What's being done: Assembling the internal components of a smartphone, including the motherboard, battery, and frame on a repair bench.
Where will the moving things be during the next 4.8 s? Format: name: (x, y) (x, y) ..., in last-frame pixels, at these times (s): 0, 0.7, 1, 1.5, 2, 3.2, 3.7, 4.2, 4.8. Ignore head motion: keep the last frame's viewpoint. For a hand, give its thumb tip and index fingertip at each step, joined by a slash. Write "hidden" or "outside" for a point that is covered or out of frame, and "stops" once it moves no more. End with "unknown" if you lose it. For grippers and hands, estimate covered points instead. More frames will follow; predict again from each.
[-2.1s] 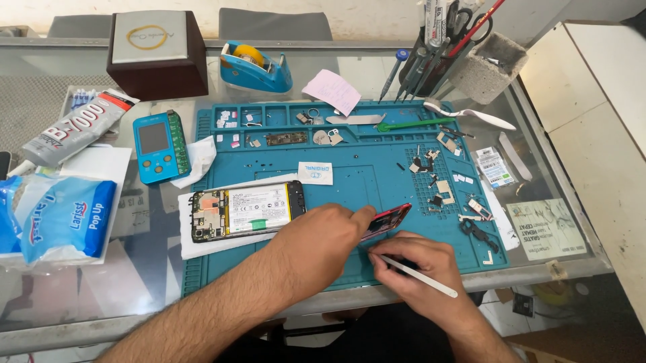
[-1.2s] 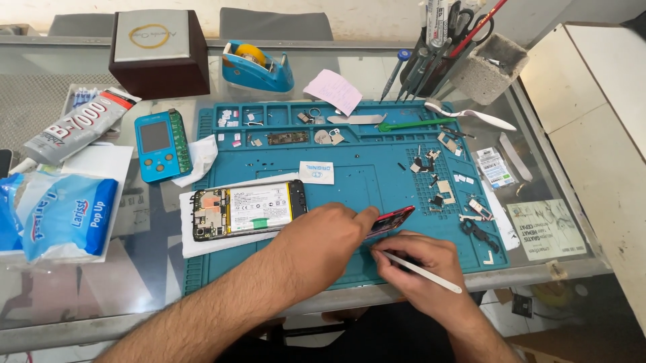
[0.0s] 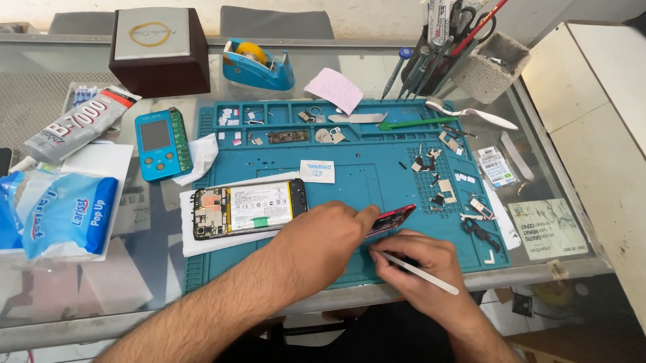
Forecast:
pink phone back cover: (391, 221) (391, 221) (390, 222) (391, 221) (391, 220) (340, 161) (346, 167) (344, 163) (362, 165)
silver tweezers: (419, 272) (421, 269) (419, 271) (417, 272) (426, 273) (519, 176) (514, 178) (508, 181) (508, 181)
left hand: (329, 241)/(362, 228) (329, 241)/(364, 226) (330, 241)/(363, 228) (329, 241)/(365, 226) (331, 242)/(365, 225) (322, 150)/(326, 113) (331, 156)/(334, 126) (326, 154)/(329, 136) (292, 133)/(303, 104)
right hand: (373, 255)/(370, 251) (373, 254)/(371, 251) (372, 255)/(369, 252) (372, 256)/(369, 253) (380, 254)/(378, 251) (517, 178)/(521, 189) (498, 146)/(487, 143) (395, 139)/(333, 148) (398, 145)/(340, 158)

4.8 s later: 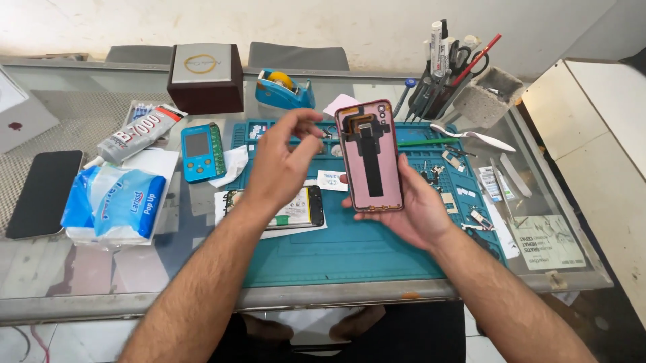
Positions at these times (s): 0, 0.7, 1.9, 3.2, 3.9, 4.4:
pink phone back cover: (370, 157) (380, 152) (315, 137) (325, 139) stops
open phone body with battery: (275, 208) (272, 209) (268, 211) (357, 220) (373, 225) (368, 224)
white padding sheet: (270, 216) (270, 217) (263, 220) (349, 223) (368, 226) (372, 227)
left hand: (316, 140)/(325, 118) (298, 215)/(287, 171) (226, 144)/(236, 143) (326, 237)/(313, 272) (360, 219)/(336, 199) (373, 255)/(353, 193)
right hand: (401, 153)/(353, 164) (410, 147)/(363, 158) (278, 185)/(274, 157) (348, 244)/(371, 218) (380, 225)/(401, 204) (396, 253)/(400, 243)

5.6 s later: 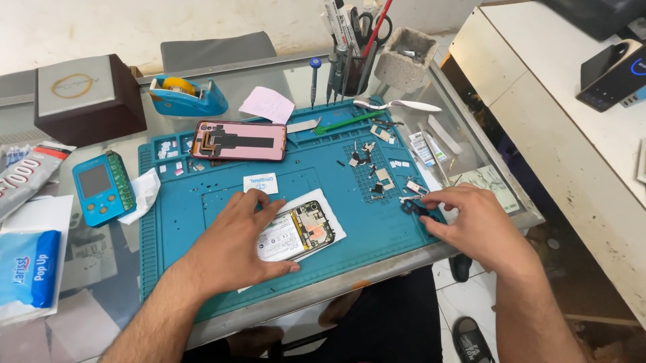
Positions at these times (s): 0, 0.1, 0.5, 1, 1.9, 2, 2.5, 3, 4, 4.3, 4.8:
open phone body with battery: (285, 236) (285, 235) (286, 234) (283, 233) (271, 240) stops
small thin metal bracket: (410, 199) (410, 199) (407, 195) (388, 184) (278, 212) (278, 206) (276, 193) (281, 205) (266, 209) stops
left hand: (296, 271)/(282, 201) (296, 271)/(283, 201) (296, 270)/(286, 206) (302, 259)/(285, 206) (293, 228)/(299, 224) (293, 224)/(297, 224) (272, 203)/(279, 194) (281, 213)/(287, 211) (286, 227)/(284, 216) (291, 228)/(290, 224) (287, 223)/(284, 224)
right hand: (423, 224)/(420, 201) (422, 223)/(417, 201) (416, 200)/(408, 192) (393, 192)/(392, 185) (303, 215)/(299, 176) (304, 207)/(302, 186) (314, 199)/(304, 194) (316, 203)/(311, 192) (293, 211)/(283, 199) (298, 212)/(284, 202) (295, 217)/(283, 209)

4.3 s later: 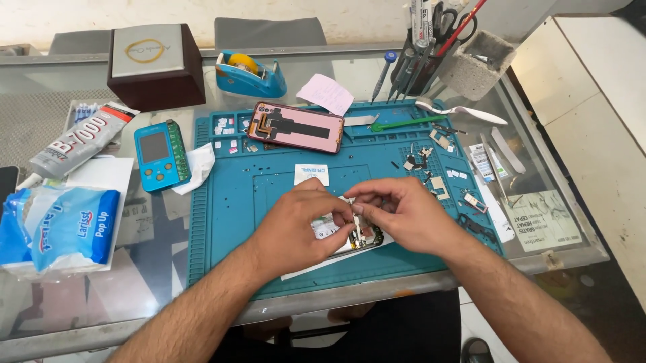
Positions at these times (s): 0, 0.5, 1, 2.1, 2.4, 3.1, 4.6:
black plastic motherboard cover: (477, 228) (477, 228) (477, 228) (477, 228) (477, 228) (477, 228) (495, 218)
small thin metal bracket: (354, 212) (350, 210) (348, 210) (355, 206) (391, 183) (500, 205) hidden
left hand: (351, 226)/(352, 221) (350, 220)/(346, 220) (349, 218)/(345, 220) (340, 209)/(338, 212) (332, 199)/(330, 199) (341, 214)/(330, 201) (339, 214)/(332, 206)
right hand: (358, 210)/(344, 198) (352, 214)/(340, 204) (351, 215)/(338, 204) (358, 202)/(351, 188) (414, 182)/(417, 170) (502, 209)/(506, 210) (499, 223)/(495, 202)

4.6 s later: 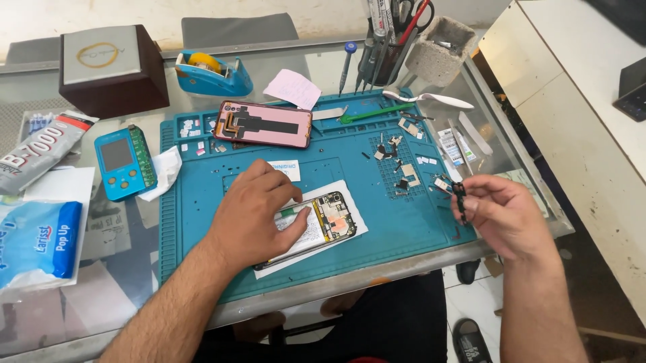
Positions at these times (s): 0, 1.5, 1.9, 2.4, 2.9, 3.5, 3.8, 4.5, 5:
black plastic motherboard cover: (460, 202) (353, 177) (338, 206) stops
left hand: (309, 209)/(301, 202) (323, 223)/(324, 205) (321, 219)/(319, 201) (325, 224)/(323, 198) (327, 225)/(324, 202) (329, 227)/(324, 203) (328, 227)/(325, 203) (332, 230)/(325, 204) (332, 232)/(325, 203)
right hand: (467, 206)/(461, 186) (363, 207)/(353, 158) (347, 232)/(336, 188) (346, 239)/(335, 192) (347, 241)/(337, 191) (343, 224)/(332, 193) (345, 221)/(332, 202) stops

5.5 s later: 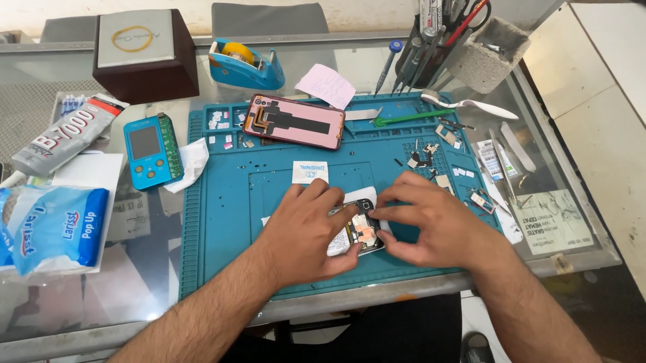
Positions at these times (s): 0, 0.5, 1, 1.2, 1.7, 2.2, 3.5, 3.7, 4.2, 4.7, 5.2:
left hand: (361, 245)/(353, 213) (361, 249)/(354, 212) (361, 248)/(355, 214) (360, 258)/(354, 211) (356, 260)/(353, 205) (357, 260)/(350, 203) (358, 259)/(344, 202) (357, 260)/(355, 206) (359, 266)/(366, 219) stops
right hand: (377, 233)/(369, 217) (376, 230)/(373, 208) (381, 219)/(373, 209) (380, 221)/(374, 217) (383, 218)/(377, 217) (371, 227)/(372, 211) (374, 224)/(370, 217) (379, 224)/(370, 216) (389, 231)/(373, 220) (390, 235)/(376, 224) (378, 239)/(371, 223)

